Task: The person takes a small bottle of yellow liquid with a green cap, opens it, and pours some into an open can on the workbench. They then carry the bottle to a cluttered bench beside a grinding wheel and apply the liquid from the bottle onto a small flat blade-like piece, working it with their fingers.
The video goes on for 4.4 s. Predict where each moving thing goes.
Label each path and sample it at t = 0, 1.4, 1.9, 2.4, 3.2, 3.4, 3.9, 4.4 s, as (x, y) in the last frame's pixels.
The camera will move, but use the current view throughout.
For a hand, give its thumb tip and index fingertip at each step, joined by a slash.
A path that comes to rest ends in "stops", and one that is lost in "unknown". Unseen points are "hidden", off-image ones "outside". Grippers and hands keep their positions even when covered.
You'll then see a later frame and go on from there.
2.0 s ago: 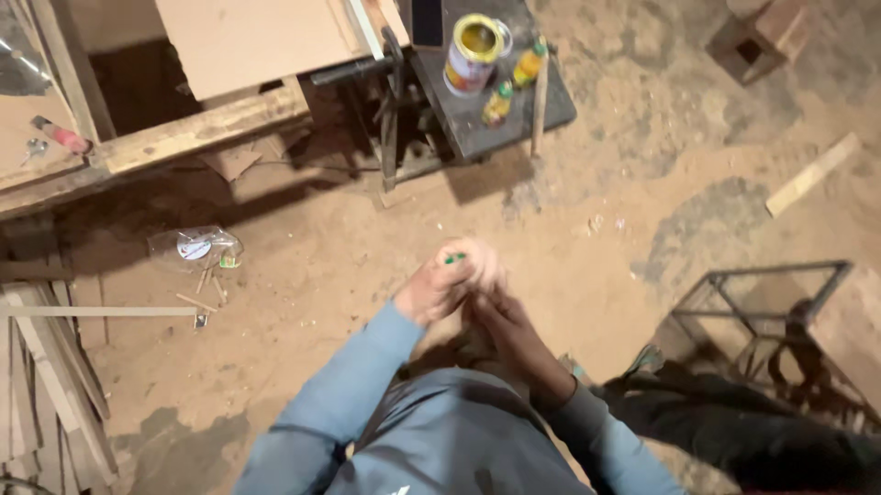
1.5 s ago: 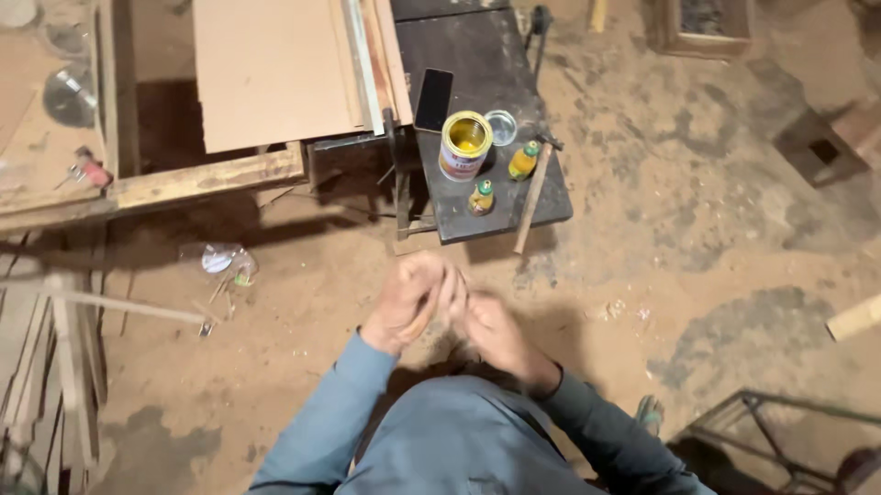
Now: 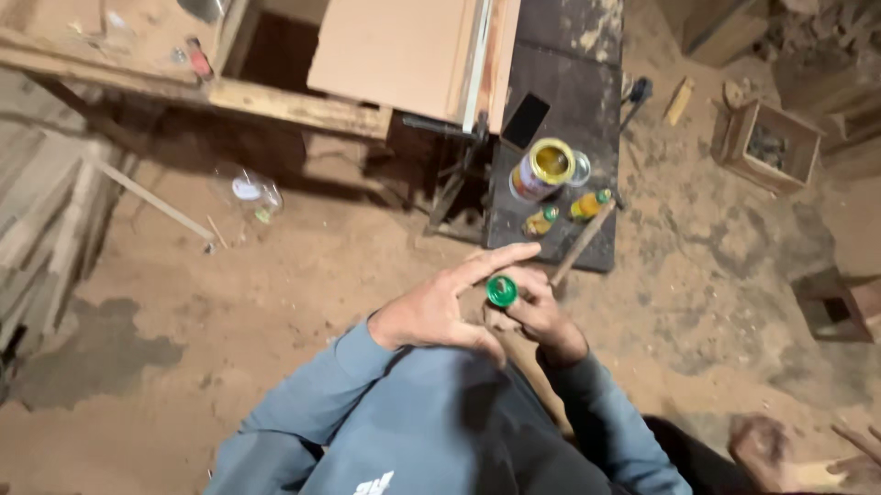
green bottle cap: (501, 290) hidden (446, 282) hidden hidden hidden hidden hidden
thin flat metal file: (504, 286) (441, 286) (469, 288) (463, 267) (455, 240) (456, 237) (456, 275) (467, 289)
left hand: (501, 367)/(535, 254) (444, 284)/(420, 288) (465, 316)/(436, 309) (466, 275)/(460, 277) (434, 242)/(429, 239) (443, 252)/(433, 253) (453, 292)/(437, 291) (461, 310)/(446, 306)
right hand: (504, 291)/(494, 291) (472, 308)/(479, 300) (503, 279)/(511, 272) (490, 265)/(493, 255) (465, 246)/(472, 243) (474, 246)/(478, 234) (475, 284)/(474, 272) (484, 315)/(486, 303)

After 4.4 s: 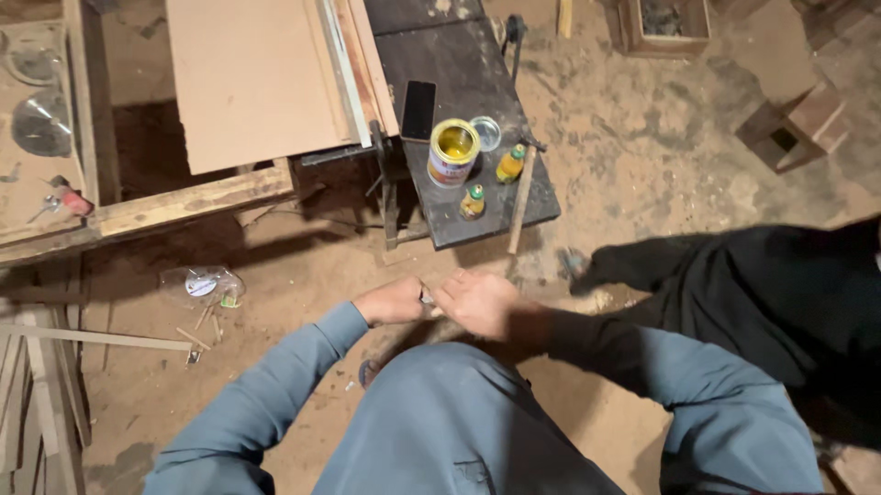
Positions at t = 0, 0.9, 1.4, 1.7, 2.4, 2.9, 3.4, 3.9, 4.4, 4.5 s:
green bottle cap: hidden hidden hidden hidden hidden hidden hidden (308, 280) (286, 327) (280, 343)
thin flat metal file: (428, 298) (442, 301) (444, 290) (425, 296) (404, 318) (408, 306) (396, 309) (433, 252) (413, 244) (401, 248)
left hand: (437, 315)/(422, 317) (436, 309)/(430, 311) (444, 299)/(426, 298) (441, 312)/(411, 309) (396, 339)/(388, 339) (385, 297)/(376, 300) (365, 305)/(360, 307) (347, 276)/(311, 285) (343, 324)/(287, 313) (341, 338)/(282, 330)
right hand: (454, 315)/(451, 303) (453, 312)/(451, 298) (449, 293)/(451, 289) (439, 327)/(448, 303) (423, 332)/(437, 318) (420, 317)/(429, 321) (409, 314)/(417, 314) (452, 270)/(453, 283) (413, 272)/(414, 280) (406, 275)/(407, 281)

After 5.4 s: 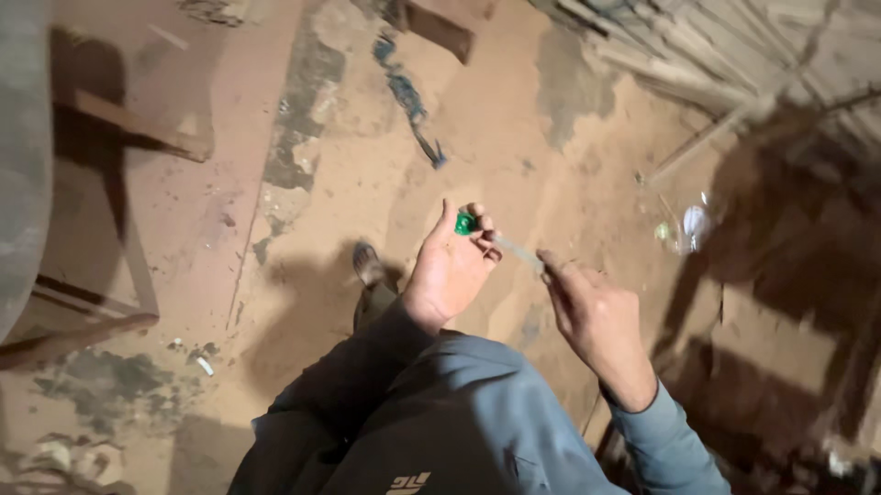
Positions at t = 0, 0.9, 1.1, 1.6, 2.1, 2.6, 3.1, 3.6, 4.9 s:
green bottle cap: (465, 223) hidden hidden hidden outside hidden hidden hidden hidden
thin flat metal file: (523, 256) outside outside outside outside outside outside outside hidden
left hand: (449, 200)/(475, 217) outside outside outside outside outside outside outside outside
right hand: (547, 278)/(543, 255) outside outside outside outside outside outside outside outside

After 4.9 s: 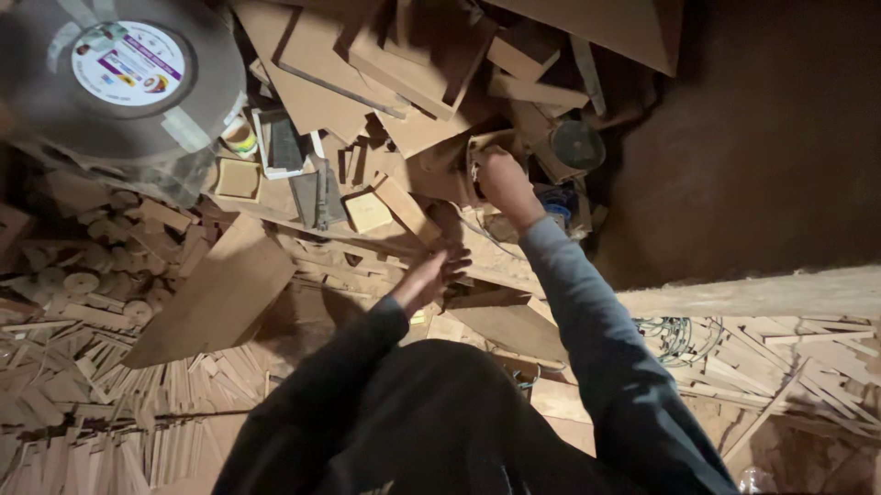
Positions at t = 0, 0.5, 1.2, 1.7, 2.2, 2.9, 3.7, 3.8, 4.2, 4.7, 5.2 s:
green bottle cap: hidden hidden (414, 241) (551, 292) (616, 339) hidden hidden hidden hidden hidden hidden
silver utility knife: (322, 193) (322, 193) (322, 193) (322, 193) (322, 193) (322, 193) (322, 193) (322, 193) (320, 178) (382, 262) (509, 306)
small metal screw: hidden hidden (526, 241) (608, 322) (613, 342) hidden hidden hidden hidden hidden hidden
left hand: (447, 247)/(462, 245) (426, 266)/(439, 270) (411, 206)/(435, 218) (557, 250)/(594, 265) (623, 302)/(655, 324) (476, 294)/(497, 304) (378, 319)/(384, 333) (374, 318)/(374, 334) (347, 348)/(348, 364) (365, 288)/(372, 282) (516, 318)/(523, 323)
right hand: (478, 168)/(471, 158) (482, 171)/(480, 161) (528, 251)/(544, 243) (607, 336)/(628, 330) (603, 350)/(632, 343) (508, 350)/(511, 337) (423, 243)/(422, 238) (389, 240)/(392, 230) (298, 220)/(308, 188) (404, 281)/(401, 268) (512, 348)/(508, 353)

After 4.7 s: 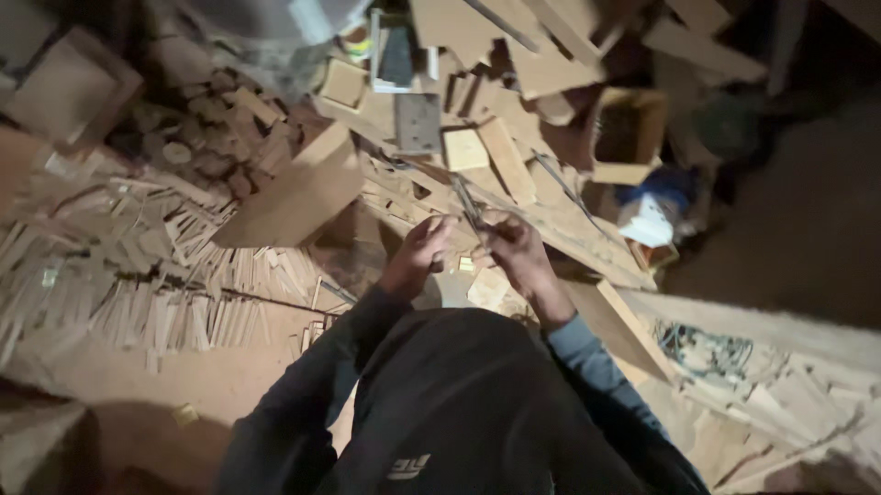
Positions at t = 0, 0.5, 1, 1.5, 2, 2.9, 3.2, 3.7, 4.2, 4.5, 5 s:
green bottle cap: hidden hidden (613, 344) (623, 347) (597, 355) (650, 346) (666, 354) (702, 369) (671, 384) (643, 402) (616, 418)
silver utility knife: (471, 210) (595, 293) (684, 374) (694, 408) (670, 397) (674, 377) (676, 390) (689, 404) (777, 457) (790, 458) (779, 440)
left hand: (445, 232)/(453, 227) (600, 308)/(603, 314) (628, 330)/(623, 333) (639, 328)/(627, 356) (620, 332)/(604, 355) (672, 316)/(645, 344) (689, 334)/(659, 349) (728, 352)/(699, 364) (705, 348)/(674, 386) (672, 367)/(653, 408) (646, 400)/(610, 420)
right hand: (487, 236)/(486, 221) (584, 335)/(577, 338) (649, 396)/(650, 383) (683, 426)/(696, 401) (673, 420)/(674, 396) (658, 399)/(662, 385) (660, 399)/(639, 396) (670, 412)/(652, 417) (721, 443)/(731, 428) (720, 444)/(716, 416) (704, 440)/(715, 432)

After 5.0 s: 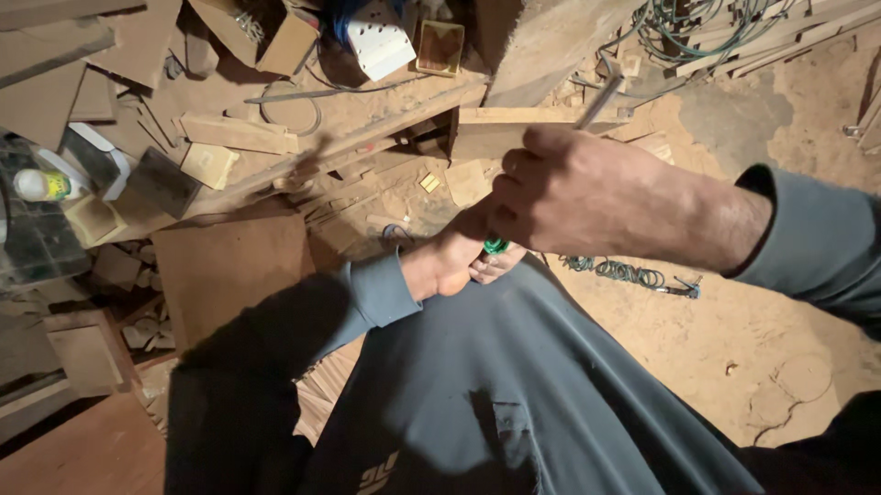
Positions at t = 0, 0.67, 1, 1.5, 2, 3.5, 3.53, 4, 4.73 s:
green bottle cap: (494, 243) (499, 232) (500, 211) (507, 235) (508, 235) (503, 253) (502, 253) (499, 247) (508, 242)
silver utility knife: (564, 148) (513, 216) (530, 204) (622, 200) (627, 201) (628, 227) (629, 226) (629, 236) (635, 229)
left hand: (511, 200)/(487, 252) (513, 180)/(516, 233) (506, 164)/(518, 201) (520, 191)/(524, 230) (522, 180)/(491, 242) (497, 257)/(513, 225) (496, 256)/(510, 225) (501, 233)/(513, 213) (516, 195)/(517, 239)
right hand: (523, 210)/(519, 197) (521, 227)/(505, 205) (520, 211)/(532, 199) (562, 230)/(536, 206) (562, 223)/(536, 196) (553, 242)/(528, 215) (551, 242)/(526, 214) (550, 257)/(539, 227) (554, 258)/(539, 226)

